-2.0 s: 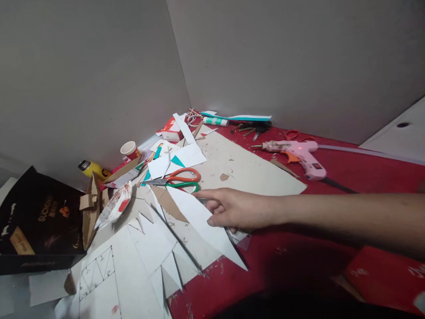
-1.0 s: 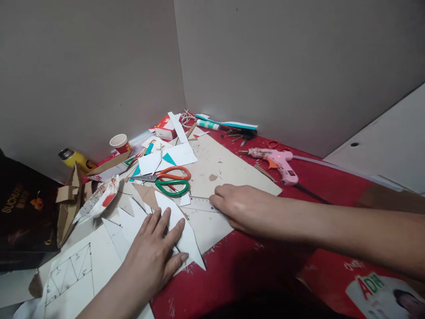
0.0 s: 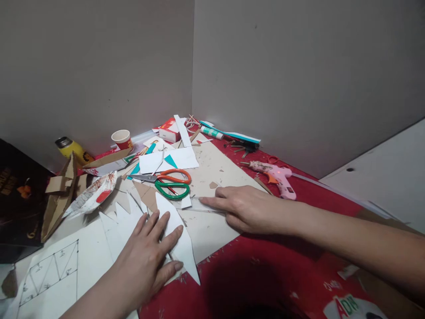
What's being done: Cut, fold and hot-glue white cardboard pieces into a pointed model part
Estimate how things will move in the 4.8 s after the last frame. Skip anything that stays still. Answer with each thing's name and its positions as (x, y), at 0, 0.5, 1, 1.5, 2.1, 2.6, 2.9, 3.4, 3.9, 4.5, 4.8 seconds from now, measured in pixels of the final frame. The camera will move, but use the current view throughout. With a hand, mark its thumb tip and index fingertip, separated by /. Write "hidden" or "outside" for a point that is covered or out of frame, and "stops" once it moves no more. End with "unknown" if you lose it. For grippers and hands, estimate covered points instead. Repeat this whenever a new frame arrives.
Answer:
clear plastic ruler: (203, 206) (196, 183) (164, 171) (159, 173) (170, 173) (161, 169) (160, 170) (202, 207) (206, 208) stops
white leaf-shaped cardboard piece: (178, 237) (178, 237) (179, 236) (181, 233) (191, 224) (183, 223) (183, 221) (185, 218) (192, 220) stops
left hand: (176, 262)/(183, 229) (180, 267)/(183, 229) (183, 266)/(184, 224) (182, 264)/(180, 220) (178, 255)/(169, 219) (173, 250)/(161, 216) (180, 263)/(168, 217) (202, 293)/(196, 242) (203, 296)/(201, 248) (201, 268)/(193, 229) (200, 270)/(195, 229)
right hand: (232, 210)/(201, 200) (213, 191)/(207, 183) (180, 176)/(176, 171) (172, 194)/(182, 191) (180, 193)/(184, 186) (174, 192)/(178, 187) (176, 187)/(178, 185) (221, 209)/(202, 200) (221, 208)/(205, 202) (221, 207)/(206, 202) (223, 206)/(209, 203)

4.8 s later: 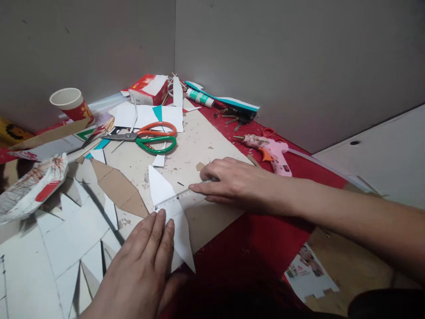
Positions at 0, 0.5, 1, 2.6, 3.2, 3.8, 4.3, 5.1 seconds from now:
clear plastic ruler: (189, 198) (186, 201) hidden hidden outside outside outside outside
white leaf-shaped cardboard piece: (171, 214) (171, 217) (131, 209) stops
left hand: (181, 272)/(174, 226) (183, 273)/(175, 226) (161, 300)/(156, 241) outside outside outside outside outside

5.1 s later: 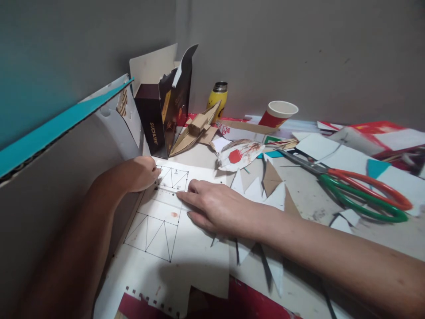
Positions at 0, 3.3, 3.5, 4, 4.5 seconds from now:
clear plastic ruler: (175, 198) (401, 246) outside outside (416, 283)
white leaf-shaped cardboard piece: (378, 231) (378, 231) (378, 231) (381, 265) (370, 265)
left hand: (165, 171)/(156, 173) (326, 196)/(276, 195) (373, 283)/(349, 279) outside/(388, 284) outside/(371, 286)
right hand: (194, 212)/(185, 203) outside/(418, 237) outside outside/(424, 288) outside

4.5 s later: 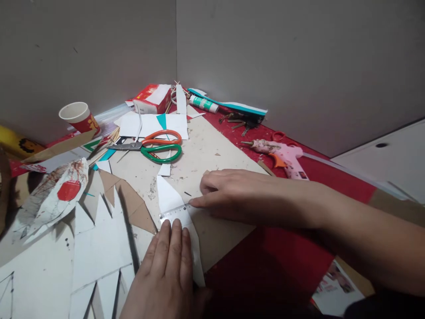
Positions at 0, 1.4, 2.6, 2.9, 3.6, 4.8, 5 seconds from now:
clear plastic ruler: (191, 213) (193, 211) (182, 202) (183, 203) (204, 190) stops
left hand: (204, 280)/(187, 233) (198, 280)/(192, 234) (190, 279)/(185, 237) (189, 282)/(186, 236) (189, 281)/(188, 232) (190, 257)/(179, 220) (190, 259)/(179, 220)
right hand: (213, 208)/(204, 213) (204, 204)/(198, 202) (191, 205)/(184, 205) (193, 205)/(186, 207) (201, 201)/(205, 206) (161, 153)/(154, 148) (165, 153)/(162, 147)

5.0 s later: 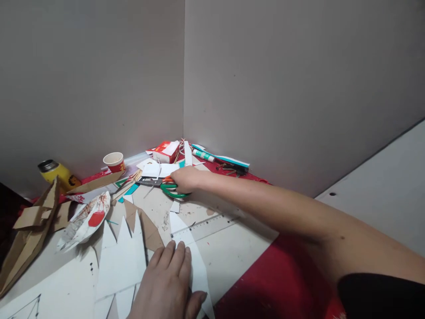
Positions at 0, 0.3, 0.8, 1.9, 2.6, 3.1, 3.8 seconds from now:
clear plastic ruler: (211, 225) (211, 225) (211, 225) (191, 232) (195, 208) (210, 215) (210, 219)
white leaf-shaped cardboard piece: (189, 248) (191, 255) (192, 267) (184, 279) (172, 258) (188, 284) (185, 280)
scissors with orange and green handles: (163, 184) (185, 189) (175, 200) (180, 198) (256, 218) (267, 225) (261, 225)
left hand: (202, 290)/(191, 250) (200, 291)/(192, 252) (198, 298)/(192, 257) (180, 252)/(180, 239) (162, 242)/(163, 239) (184, 270)/(182, 244) (187, 280)/(185, 239)
right hand: (180, 191)/(177, 186) (191, 208)/(190, 203) (181, 228)/(181, 217) (177, 227)/(177, 214) (220, 237)/(224, 235) (217, 227)/(233, 223) (216, 230)/(232, 228)

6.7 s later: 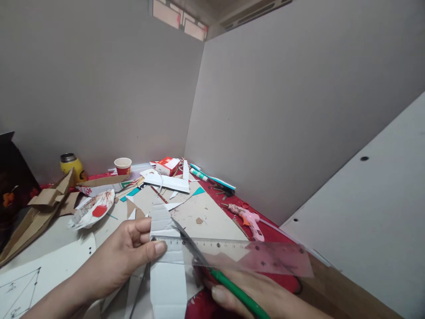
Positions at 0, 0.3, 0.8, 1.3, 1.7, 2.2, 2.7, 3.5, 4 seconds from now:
clear plastic ruler: (232, 254) (200, 213) (189, 203) (197, 207) (165, 185) (169, 185) (174, 188) (139, 187) hidden
white leaf-shaped cardboard piece: (167, 263) (159, 245) (163, 237) (173, 251) (153, 221) (154, 221) (156, 223) (175, 214) (187, 201)
scissors with orange and green handles: (211, 269) (228, 242) (243, 253) (245, 233) (221, 244) (214, 236) (204, 230) (230, 234) (230, 234)
left hand: (167, 247)/(180, 219) (155, 222)/(164, 204) (155, 216)/(158, 199) (164, 228)/(166, 209) (146, 206)/(147, 199) (147, 206)/(146, 194) (151, 211)/(150, 205) (134, 203)/(129, 192) (144, 213)/(141, 210)
right hand: (216, 295)/(201, 289) (228, 248)/(223, 268) (223, 265)/(221, 251) (207, 231)/(216, 224) (220, 250)/(220, 242) (222, 242)/(215, 231) (206, 230)/(203, 233) (178, 220)/(177, 229) (190, 209)/(186, 219)

